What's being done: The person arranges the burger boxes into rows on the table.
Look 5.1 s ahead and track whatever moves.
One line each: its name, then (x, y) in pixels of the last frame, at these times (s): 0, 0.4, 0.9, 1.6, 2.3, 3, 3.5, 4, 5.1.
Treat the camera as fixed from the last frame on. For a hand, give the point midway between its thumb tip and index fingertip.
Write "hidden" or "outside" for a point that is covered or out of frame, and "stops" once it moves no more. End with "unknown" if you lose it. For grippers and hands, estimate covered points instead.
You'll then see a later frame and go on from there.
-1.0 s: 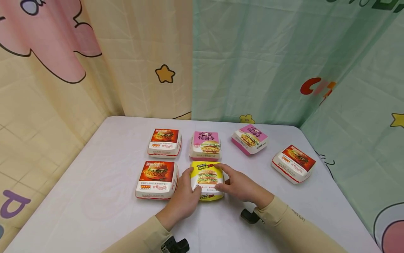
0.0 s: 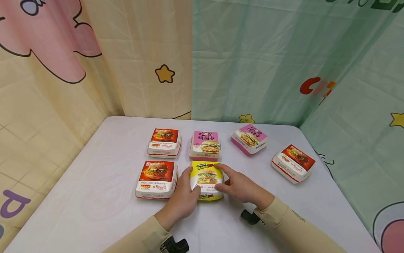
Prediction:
left hand: (195, 177) (194, 176) (197, 174) (212, 154) (231, 131) (245, 129) (244, 136) (243, 137) (242, 139)
right hand: (212, 177) (213, 176) (219, 170) (233, 157) (251, 140) (253, 137) (253, 140) stops

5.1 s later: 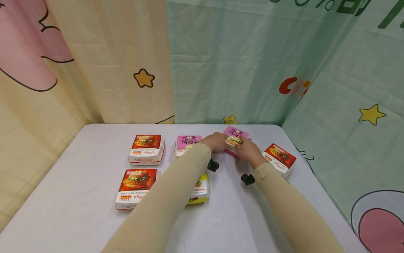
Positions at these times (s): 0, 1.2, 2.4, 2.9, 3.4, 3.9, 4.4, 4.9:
pink burger box: (235, 141) (232, 143) (231, 146) stops

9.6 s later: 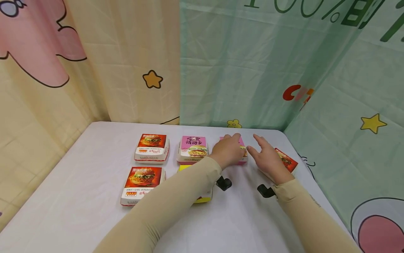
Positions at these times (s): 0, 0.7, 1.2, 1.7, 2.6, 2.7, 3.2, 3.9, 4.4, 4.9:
red and white burger box: (282, 164) (282, 164) (279, 166) (278, 168) (276, 174) (275, 175) (272, 178) (263, 179) (256, 180) (248, 179)
left hand: (242, 144) (260, 157) (267, 163) (268, 168) (263, 176) (262, 176) (259, 177) (250, 180) (244, 178) (237, 179)
right hand: (250, 141) (276, 147) (288, 158) (285, 164) (281, 170) (280, 171) (275, 172) (265, 172) (257, 172) (249, 171)

